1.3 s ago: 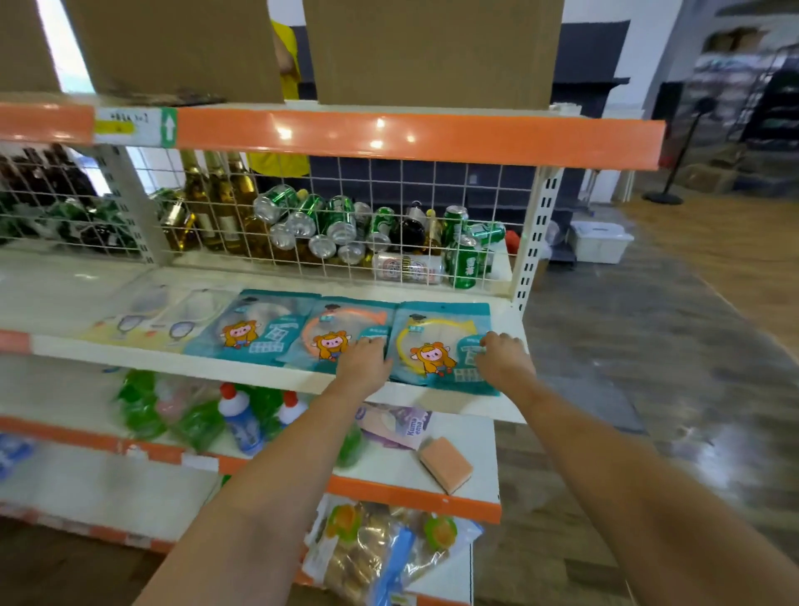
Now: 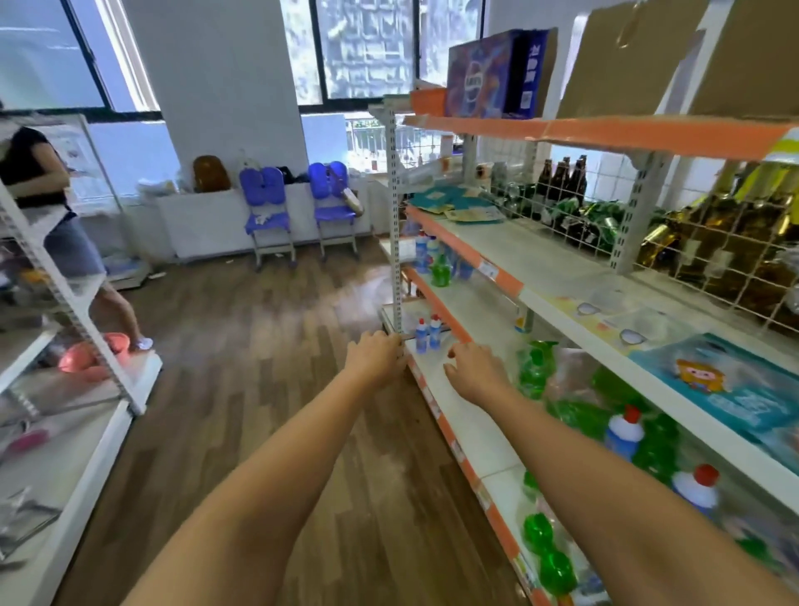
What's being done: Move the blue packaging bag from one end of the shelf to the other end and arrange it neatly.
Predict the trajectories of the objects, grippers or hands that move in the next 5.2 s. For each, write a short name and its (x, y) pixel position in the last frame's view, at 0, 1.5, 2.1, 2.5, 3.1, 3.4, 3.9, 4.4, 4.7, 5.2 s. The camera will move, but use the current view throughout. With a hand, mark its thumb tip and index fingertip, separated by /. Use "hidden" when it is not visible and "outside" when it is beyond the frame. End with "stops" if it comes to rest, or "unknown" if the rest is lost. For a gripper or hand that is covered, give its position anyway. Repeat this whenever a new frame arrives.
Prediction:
teal cartoon packaging bag: (439, 197) (439, 197) (439, 197) (439, 197) (439, 197) (439, 197) (437, 199) (436, 193) (449, 187) (474, 201)
left hand: (404, 350)/(397, 344) (363, 238)/(362, 235) (386, 224)/(386, 224) (404, 203)/(404, 201) (427, 194)/(430, 193) (428, 194)/(431, 193) (428, 199)/(431, 196) (426, 193)/(428, 192) (431, 187)/(432, 188) (454, 196)/(457, 196)
right hand: (447, 358)/(452, 347) (389, 239)/(390, 238) (406, 224)/(408, 227) (426, 201)/(430, 202) (445, 198)/(449, 201) (446, 203)/(445, 206) (444, 198)/(446, 203) (443, 186)/(446, 191) (458, 179)/(459, 186) (481, 195)/(482, 203)

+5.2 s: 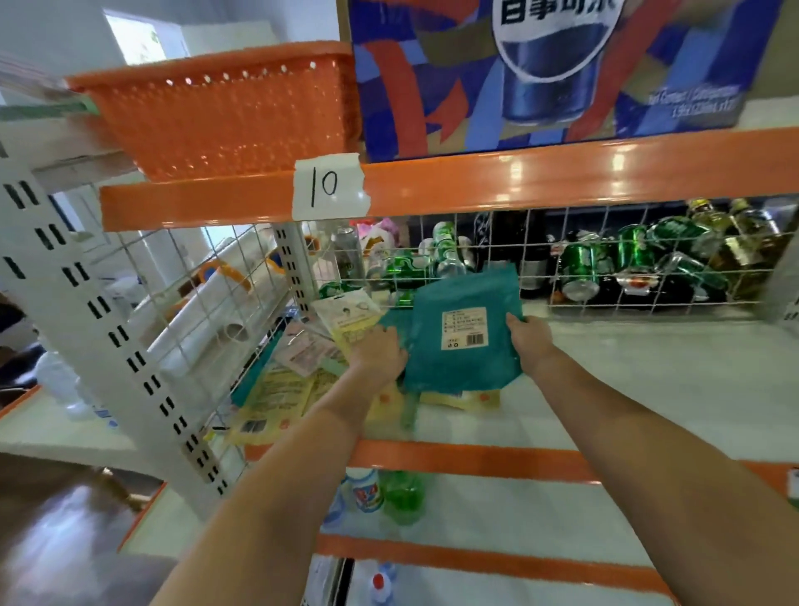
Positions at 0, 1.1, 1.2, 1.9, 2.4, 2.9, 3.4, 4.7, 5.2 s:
teal cartoon packaging bag: (463, 331) outside outside outside hidden hidden hidden hidden hidden
left hand: (403, 344)/(389, 336) (637, 418)/(632, 403) (680, 440)/(671, 426) outside outside outside unknown
right hand: (506, 314)/(503, 327) outside outside unknown

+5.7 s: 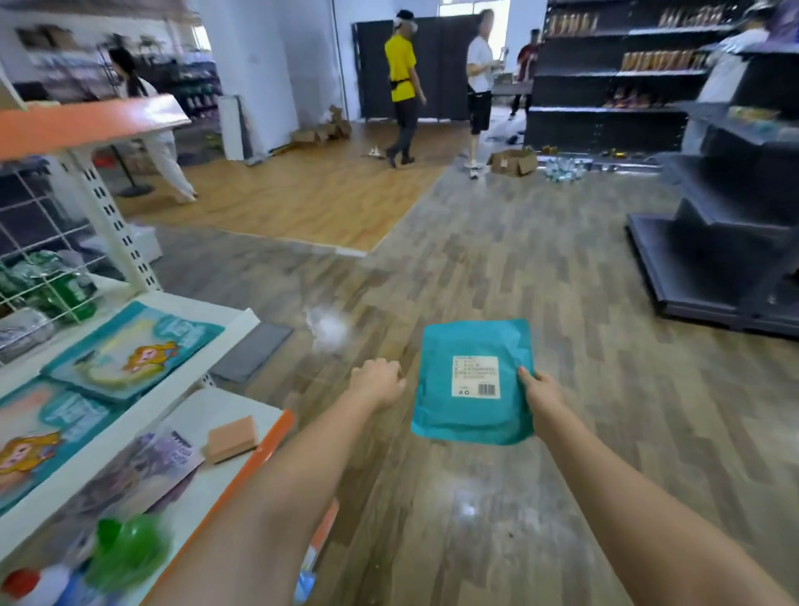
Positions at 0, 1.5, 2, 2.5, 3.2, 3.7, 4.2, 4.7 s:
teal cartoon packaging bag: (474, 380) (228, 311) (175, 345) (176, 338) (121, 298) (129, 285) (137, 290) (141, 322)
left hand: (402, 378)/(392, 373) (183, 333)/(174, 348) (123, 372)/(128, 383) (131, 351)/(135, 351) (137, 302)/(123, 313) (126, 267)/(130, 289) (76, 317)/(85, 340) (73, 346)/(95, 353)
right hand: (517, 368)/(512, 372) (257, 279)/(255, 288) (207, 305)/(207, 313) (212, 307)/(215, 316) (160, 321)/(163, 314) (196, 287)/(185, 281) (197, 280)/(189, 281) (193, 297)/(190, 307)

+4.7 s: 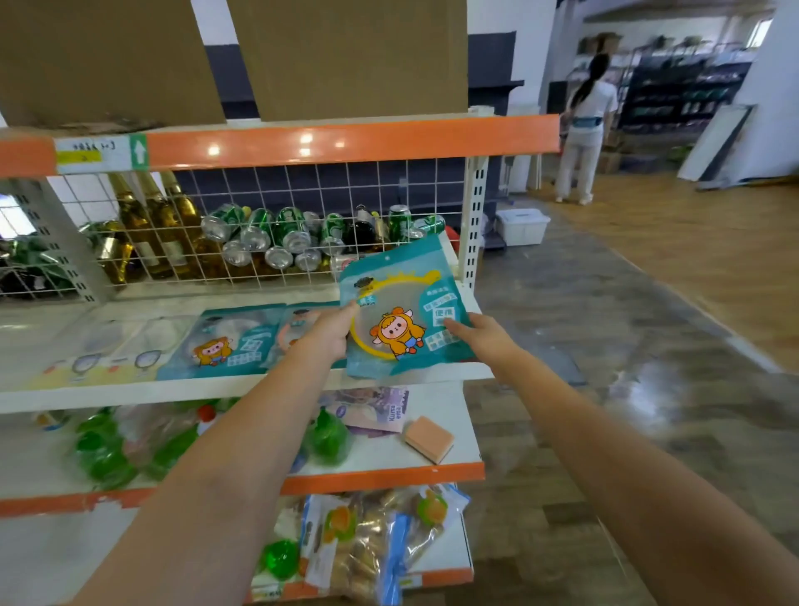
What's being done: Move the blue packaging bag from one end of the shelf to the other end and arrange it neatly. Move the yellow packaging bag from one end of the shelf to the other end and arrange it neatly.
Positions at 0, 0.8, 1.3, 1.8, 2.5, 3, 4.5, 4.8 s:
teal cartoon packaging bag: (403, 312) (332, 321) (313, 321) (317, 328) (323, 333) (323, 330) (265, 343) hidden
left hand: (360, 301)/(370, 313) (292, 305)/(293, 323) (290, 302)/(290, 317) (286, 313)/(283, 322) (287, 319)/(284, 322) (301, 316)/(291, 310) outside outside
right hand: (445, 320)/(442, 325) (403, 326)/(405, 321) (390, 313)/(394, 310) (390, 309)/(392, 310) (394, 310)/(395, 311) (390, 315)/(394, 310) outside outside

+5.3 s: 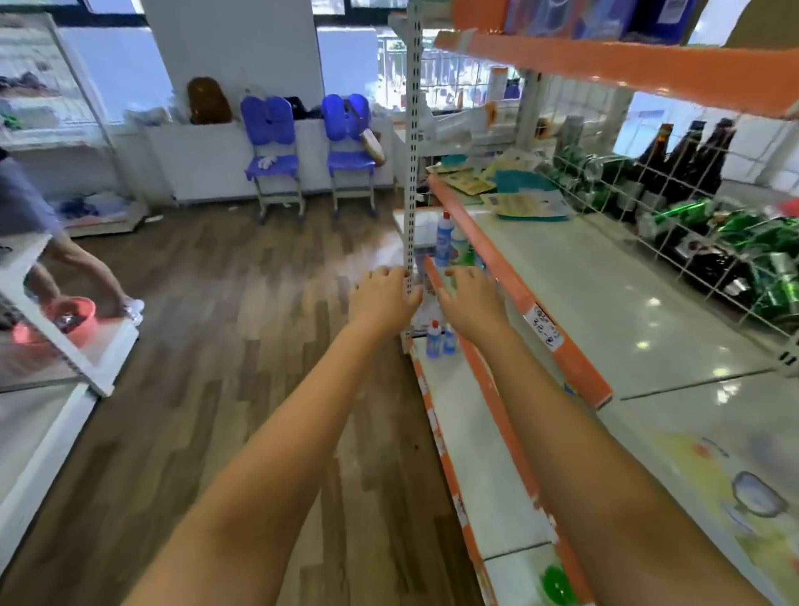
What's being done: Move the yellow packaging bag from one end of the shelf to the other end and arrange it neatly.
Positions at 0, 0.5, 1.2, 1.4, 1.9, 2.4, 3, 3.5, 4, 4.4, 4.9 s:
yellow and white packaging bag: (526, 204) (526, 204) (526, 204) (526, 204) (526, 204) (519, 205) (520, 206) (524, 202) (542, 221) (526, 262) (470, 337)
teal packaging bag with white label: (524, 182) (524, 182) (524, 182) (524, 182) (524, 182) (524, 182) (524, 182) (528, 190) (534, 209) (543, 222) (543, 222)
left hand: (419, 284)/(403, 270) (385, 251)/(376, 247) (440, 194)/(439, 191) (466, 183)/(466, 180) (513, 183)/(520, 181) (514, 189)/(522, 190) (511, 190)/(521, 191) (509, 189)/(518, 191) (534, 194)/(541, 200) (541, 231)/(556, 239) (502, 291)/(525, 304)
right hand: (441, 283)/(451, 269) (409, 245)/(419, 238) (472, 193)/(483, 190) (493, 191)/(504, 190) (536, 200)/(546, 204) (523, 201)/(541, 206) (521, 205)/(539, 218) (529, 204)/(534, 211) (555, 226)/(551, 226) (535, 266)/(536, 268) (458, 335)/(469, 355)

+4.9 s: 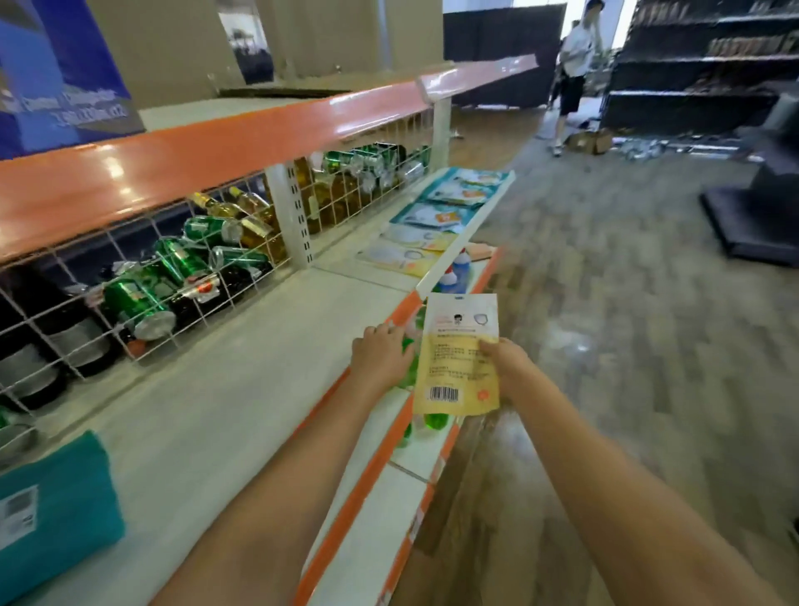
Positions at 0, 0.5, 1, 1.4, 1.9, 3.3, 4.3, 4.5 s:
yellow and white packaging bag: (458, 355) (604, 348) (663, 326) (694, 294) (695, 275) (511, 207) (449, 212) (453, 212)
left hand: (411, 338)/(399, 330) (562, 321)/(550, 319) (625, 291)/(615, 290) (654, 267)/(647, 267) (654, 251)/(646, 254) (502, 194)/(492, 201) (431, 208)/(423, 219) (433, 205)/(435, 213)
right hand: (479, 345)/(476, 341) (629, 340)/(617, 338) (685, 320)/(674, 320) (717, 286)/(706, 288) (712, 269)/(703, 271) (516, 200)/(513, 203) (447, 205)/(445, 206) (450, 206)/(449, 206)

